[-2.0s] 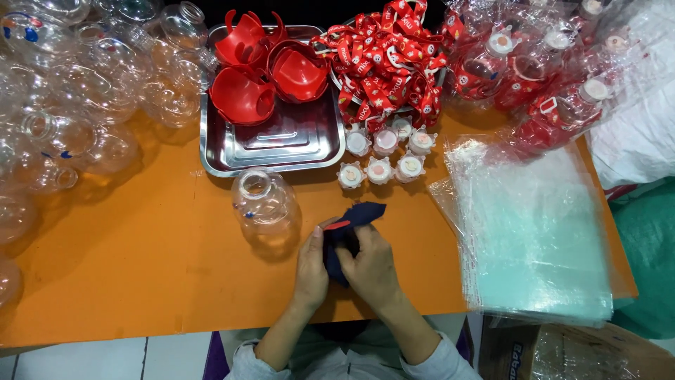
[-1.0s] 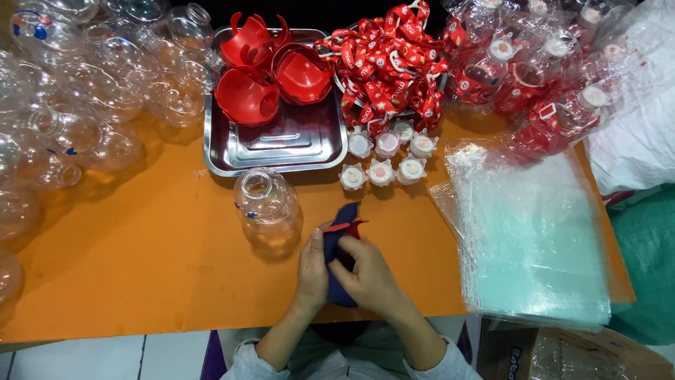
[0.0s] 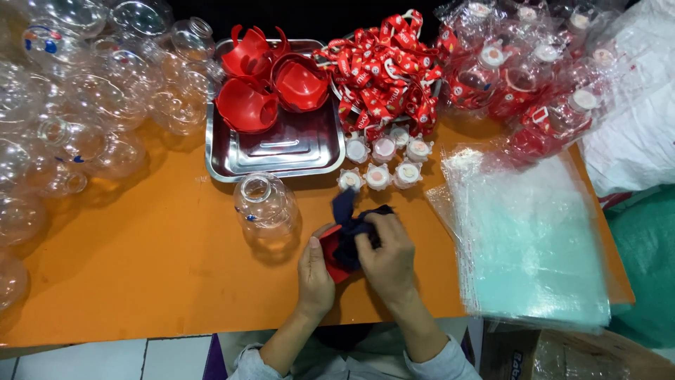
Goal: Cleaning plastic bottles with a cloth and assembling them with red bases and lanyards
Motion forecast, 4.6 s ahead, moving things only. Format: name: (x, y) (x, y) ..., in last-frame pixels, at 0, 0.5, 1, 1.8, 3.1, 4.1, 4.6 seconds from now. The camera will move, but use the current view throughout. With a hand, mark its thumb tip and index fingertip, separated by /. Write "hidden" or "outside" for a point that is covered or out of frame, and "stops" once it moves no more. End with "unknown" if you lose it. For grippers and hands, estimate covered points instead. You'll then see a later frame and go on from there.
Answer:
red plastic bottle base: (340, 253) (337, 252) (336, 244) (357, 243) (355, 250) (345, 246) (335, 245)
navy blue cloth: (356, 228) (343, 234) (337, 247) (386, 220) (359, 219) (361, 219) (357, 244)
left hand: (313, 239)/(337, 225) (316, 238)/(341, 230) (310, 228)/(332, 217) (347, 248)/(355, 248) (363, 265)/(369, 269) (347, 260)/(359, 273) (329, 249)/(340, 266)
right hand: (366, 231)/(365, 219) (347, 248)/(344, 236) (319, 287)/(321, 250) (383, 231)/(379, 231) (368, 249)/(359, 230) (366, 266)/(365, 222) (328, 304)/(357, 248)

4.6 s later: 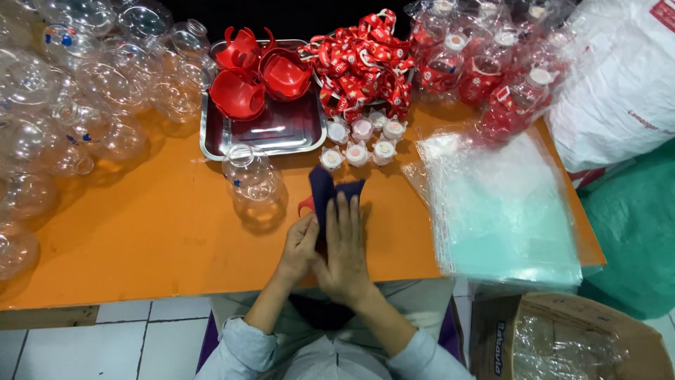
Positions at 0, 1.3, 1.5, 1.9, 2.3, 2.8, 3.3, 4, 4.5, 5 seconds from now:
red plastic bottle base: (316, 214) (321, 213) (315, 211) (322, 211) (322, 205) (316, 214) (320, 221) (353, 206) (333, 225) (329, 222)
navy blue cloth: (329, 198) (327, 178) (320, 188) (326, 176) (324, 203) (324, 187) (313, 190) (373, 196) (332, 219) (324, 220)
left hand: (311, 218)/(322, 233) (316, 218)/(327, 230) (316, 216)/(320, 233) (317, 215)/(331, 226) (303, 244)/(302, 222) (298, 222)/(329, 216) (314, 231)/(327, 236) (340, 220)/(334, 201) (313, 206)/(338, 204) (305, 205)/(332, 201)
right hand: (304, 252)/(330, 202) (340, 195)/(334, 182) (328, 215)/(331, 184) (341, 198)/(333, 180) (301, 247)/(308, 221) (334, 212)/(333, 184) (325, 200)/(318, 189) (372, 186)/(363, 194) (330, 214)/(332, 204) (328, 225)/(321, 211)

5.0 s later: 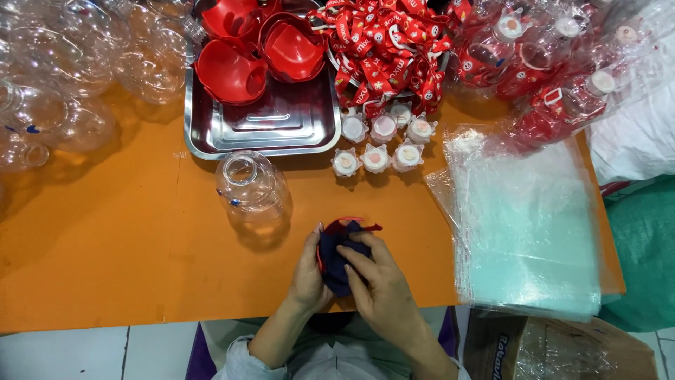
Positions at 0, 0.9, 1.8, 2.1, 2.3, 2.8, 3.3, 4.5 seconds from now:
navy blue cloth: (342, 259) (335, 249) (338, 244) (368, 229) (371, 222) (339, 241) (360, 219) (345, 246)
left hand: (316, 226)/(348, 224) (312, 227)/(356, 223) (312, 229)/(346, 219) (314, 232)/(343, 227) (314, 233)/(346, 228) (317, 237)/(352, 239) (318, 237)/(356, 238) (318, 238)/(349, 220)
right hand: (347, 267)/(338, 246) (330, 280)/(323, 251) (343, 255)/(341, 240) (370, 233)/(376, 223) (371, 230)/(377, 217) (344, 256)/(341, 253) (351, 227)/(361, 229) (349, 271)/(343, 255)

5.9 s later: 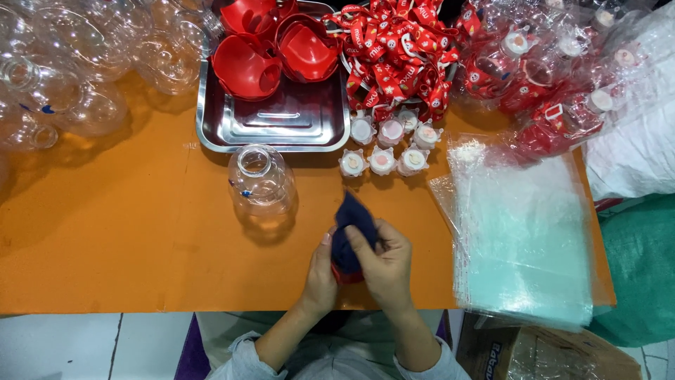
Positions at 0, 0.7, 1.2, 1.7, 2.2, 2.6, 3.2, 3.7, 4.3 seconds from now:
red plastic bottle base: (349, 258) (348, 252) (348, 242) (354, 238) (373, 239) (366, 240) (363, 236) (351, 245) (357, 243)
navy blue cloth: (352, 232) (359, 234) (348, 238) (370, 261) (407, 232) (389, 230) (382, 219) (361, 240) (370, 249)
left hand: (326, 235)/(354, 224) (324, 232)/(355, 225) (326, 232)/(354, 218) (332, 234)/(358, 223) (364, 242)/(369, 242) (366, 246)/(372, 248) (360, 248)/(366, 242) (359, 249)/(366, 237) (362, 253)/(371, 241)
right hand: (349, 232)/(347, 220) (363, 237)/(362, 231) (345, 251)/(343, 233) (357, 266)/(350, 252) (404, 236)/(403, 220) (389, 243)/(392, 214) (394, 222)/(380, 205) (360, 258)/(350, 231) (360, 279)/(359, 244)

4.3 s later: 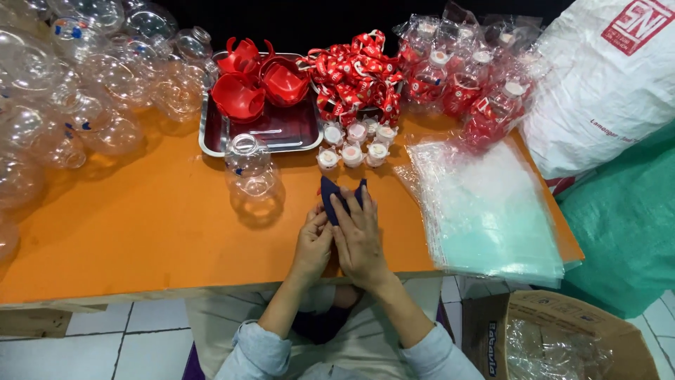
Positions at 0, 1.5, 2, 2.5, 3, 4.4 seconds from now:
red plastic bottle base: (333, 209) (336, 211) (330, 210) (340, 213) (352, 215) (340, 217)
navy blue cloth: (340, 198) (333, 197) (338, 188) (347, 197) (384, 174) (365, 192)
left hand: (339, 217)/(345, 207) (326, 223)/(337, 210) (340, 222)/(352, 225) (352, 231)/(358, 236) (344, 223)/(350, 221) (346, 228)/(348, 231)
right hand: (335, 225)/(331, 196) (327, 228)/(327, 197) (344, 213)/(337, 186) (339, 195)/(344, 210) (382, 187)/(376, 180) (368, 208)/(380, 182)

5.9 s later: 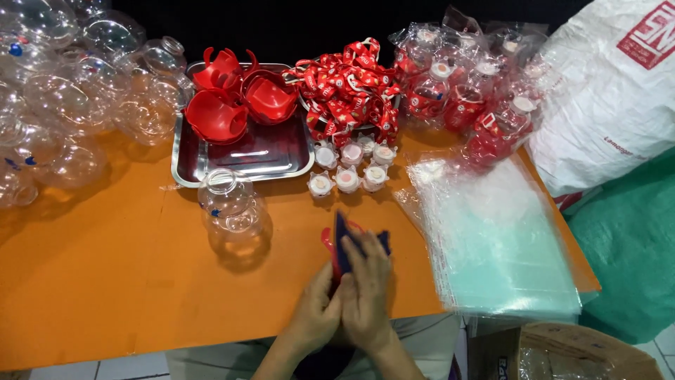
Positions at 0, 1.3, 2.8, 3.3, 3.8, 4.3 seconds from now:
red plastic bottle base: (340, 246) hidden (334, 268) (308, 264) (306, 269) (310, 278)
navy blue cloth: (354, 243) (337, 239) (369, 267) (297, 251) (299, 282) (315, 276)
left hand: (348, 280)/(354, 273) (346, 289)/(349, 298) (323, 271)/(324, 236) (289, 258)/(327, 245) (284, 252)/(320, 247) (291, 253)/(324, 246)
right hand: (348, 275)/(345, 239) (336, 276)/(318, 256) (382, 240)/(352, 255) (306, 286)/(288, 258) (316, 304)/(281, 294) (317, 292)/(314, 277)

